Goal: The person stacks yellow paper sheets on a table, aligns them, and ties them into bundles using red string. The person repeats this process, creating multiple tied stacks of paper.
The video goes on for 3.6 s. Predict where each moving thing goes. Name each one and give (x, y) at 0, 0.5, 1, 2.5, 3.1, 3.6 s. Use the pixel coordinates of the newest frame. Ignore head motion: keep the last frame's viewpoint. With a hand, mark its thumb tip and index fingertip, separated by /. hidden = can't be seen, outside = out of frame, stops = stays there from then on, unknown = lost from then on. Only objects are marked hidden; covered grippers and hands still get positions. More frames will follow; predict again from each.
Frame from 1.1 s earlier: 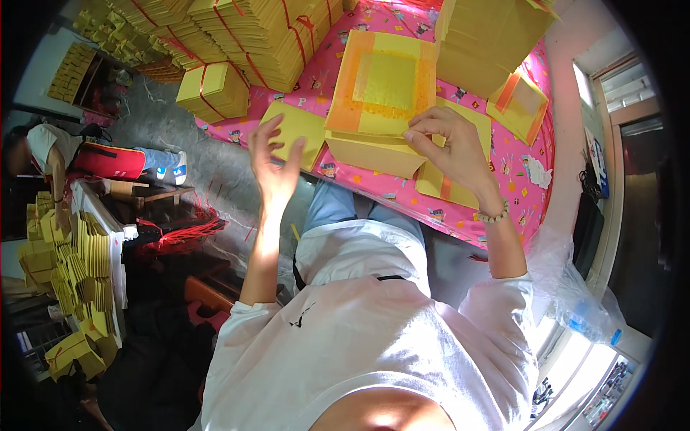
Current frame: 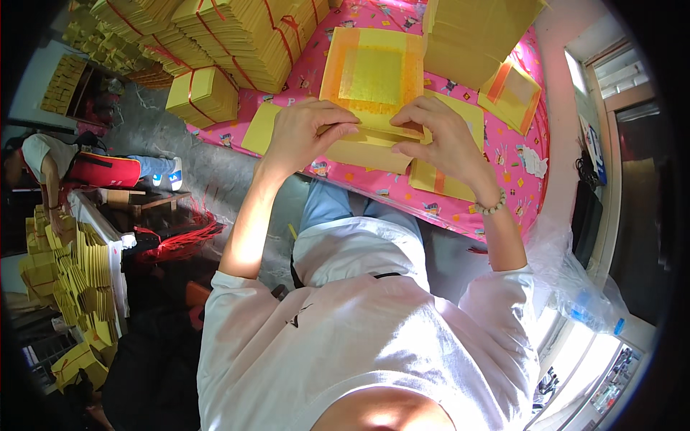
yellow paper sheets with gold foil print: (373, 80) (374, 81) (374, 80) (392, 82) (397, 82) (397, 86)
left hand: (354, 127)/(352, 121) (354, 144)/(353, 127) (353, 135)/(352, 123) (370, 99)/(364, 70) (377, 64)/(384, 56) (385, 65)/(393, 59)
right hand: (403, 147)/(405, 124) (405, 141)/(409, 126) (405, 142)/(408, 124) (393, 114)/(398, 73) (407, 75)/(403, 66) (413, 76)/(404, 70)

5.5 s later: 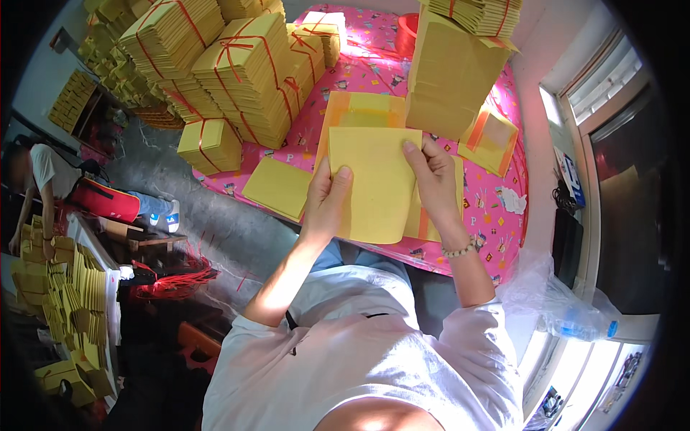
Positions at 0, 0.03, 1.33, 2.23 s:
yellow paper sheets with gold foil print: (373, 183) (372, 184) (307, 178) (258, 203)
left hand: (348, 169)/(355, 150) (346, 169)/(353, 151) (279, 182)/(278, 161) (235, 207)/(248, 197)
right hand: (406, 147)/(396, 140) (404, 148)/(394, 143) (354, 210)/(364, 217) (383, 165)/(383, 155)

